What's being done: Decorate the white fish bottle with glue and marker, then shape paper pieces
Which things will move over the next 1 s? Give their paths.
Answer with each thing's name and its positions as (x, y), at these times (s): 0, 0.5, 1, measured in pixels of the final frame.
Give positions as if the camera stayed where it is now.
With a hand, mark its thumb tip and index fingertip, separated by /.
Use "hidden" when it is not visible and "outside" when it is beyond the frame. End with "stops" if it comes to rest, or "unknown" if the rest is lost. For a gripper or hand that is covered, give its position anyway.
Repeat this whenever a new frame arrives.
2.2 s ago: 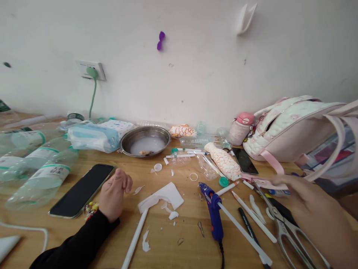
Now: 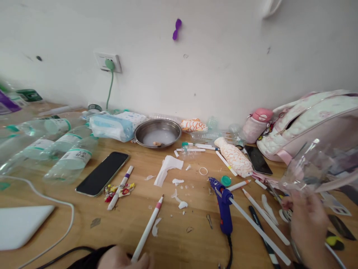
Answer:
clear plastic bottle piece: (309, 167) (306, 165) (300, 166)
right hand: (291, 189)/(291, 192) (288, 189)/(288, 193) (285, 189)/(281, 191)

